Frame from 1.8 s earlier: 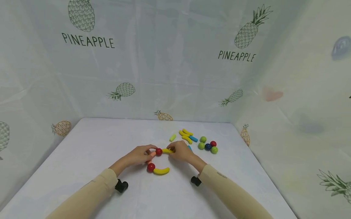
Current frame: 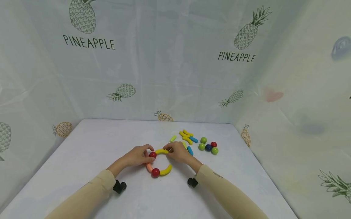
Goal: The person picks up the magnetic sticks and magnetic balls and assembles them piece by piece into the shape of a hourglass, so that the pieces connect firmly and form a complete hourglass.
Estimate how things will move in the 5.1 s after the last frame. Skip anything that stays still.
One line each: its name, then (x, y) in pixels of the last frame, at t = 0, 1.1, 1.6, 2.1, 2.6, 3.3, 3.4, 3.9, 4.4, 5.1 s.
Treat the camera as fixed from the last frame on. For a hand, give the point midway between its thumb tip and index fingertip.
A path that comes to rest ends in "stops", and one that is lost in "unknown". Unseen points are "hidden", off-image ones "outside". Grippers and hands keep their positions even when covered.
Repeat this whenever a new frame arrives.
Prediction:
green magnetic ball: (202, 147) (202, 147) (202, 147) (202, 147) (202, 147) (201, 146) (201, 146) (200, 148) (199, 148) (182, 153)
right hand: (165, 154) (162, 154) (164, 154) (184, 149) (199, 146) (199, 149) (199, 149) (199, 152) (198, 151) (181, 155)

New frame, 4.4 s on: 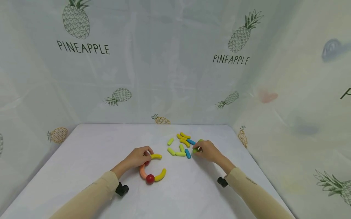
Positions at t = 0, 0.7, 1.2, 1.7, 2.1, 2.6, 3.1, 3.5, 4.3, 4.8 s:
green magnetic ball: (196, 150) (179, 156) (166, 159) (163, 159) stops
right hand: (195, 153) (178, 158) (165, 162) (162, 161) (162, 160) (164, 159) (167, 170) (164, 174) stops

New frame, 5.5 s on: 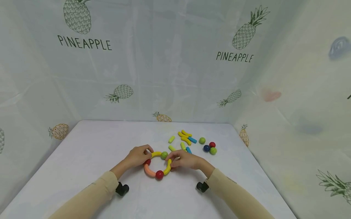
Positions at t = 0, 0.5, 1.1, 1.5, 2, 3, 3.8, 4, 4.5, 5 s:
right hand: (168, 166) (169, 161) (169, 158) (169, 159) (169, 158) (170, 159) (179, 154) (180, 153) (179, 156) (180, 156)

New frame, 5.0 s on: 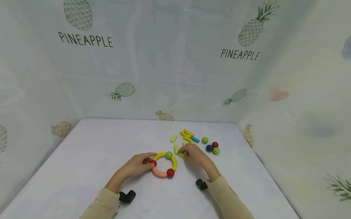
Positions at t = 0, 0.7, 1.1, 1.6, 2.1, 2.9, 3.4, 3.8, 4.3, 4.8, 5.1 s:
yellow curved magnetic stick: (160, 155) (159, 155) (160, 155) (160, 156) (160, 157) (160, 158) (156, 160) (155, 160) (155, 160) (153, 163) (153, 163)
green magnetic ball: (168, 155) (168, 155) (169, 155) (169, 156) (170, 158) (169, 158) (164, 157) (162, 156) stops
short lime magnetic stick: (183, 155) (182, 156) (179, 152) (174, 149) (172, 151) (170, 151) (165, 150) (162, 149) stops
left hand: (156, 163) (155, 162) (156, 163) (156, 164) (157, 165) (156, 167) (156, 166) (155, 166) (155, 166) (155, 154) (158, 152)
right hand: (182, 156) (181, 157) (180, 154) (174, 151) (172, 152) (171, 153) (164, 151) (162, 151) stops

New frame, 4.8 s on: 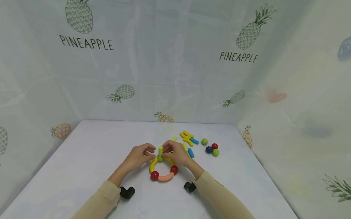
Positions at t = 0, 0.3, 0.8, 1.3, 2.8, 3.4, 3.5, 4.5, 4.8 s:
green magnetic ball: (160, 159) (160, 159) (160, 159) (160, 159) (157, 157) (157, 157) (157, 157) (153, 159) (153, 161)
short lime magnetic stick: (160, 151) (160, 151) (161, 151) (160, 151) (157, 149) (157, 149) (157, 149) (153, 151) (152, 152)
short blue magnetic stick: (191, 153) (191, 153) (191, 153) (191, 153) (181, 153) (173, 158) (173, 159) (171, 155) (171, 153)
right hand: (161, 153) (162, 154) (165, 154) (185, 150) (181, 155) (173, 160) (173, 161) (171, 157) (171, 155)

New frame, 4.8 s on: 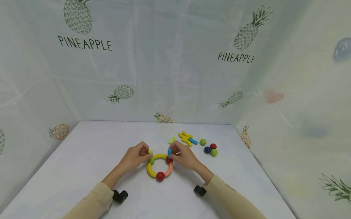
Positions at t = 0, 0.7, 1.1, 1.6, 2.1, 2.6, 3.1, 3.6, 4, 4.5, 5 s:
green magnetic ball: (214, 153) (214, 153) (214, 153) (214, 152) (213, 154) (210, 152) (202, 152) (203, 157) stops
right hand: (169, 155) (171, 155) (187, 151) (214, 152) (216, 157) (211, 155) (203, 155) (205, 160) (195, 152) (182, 149) (183, 150)

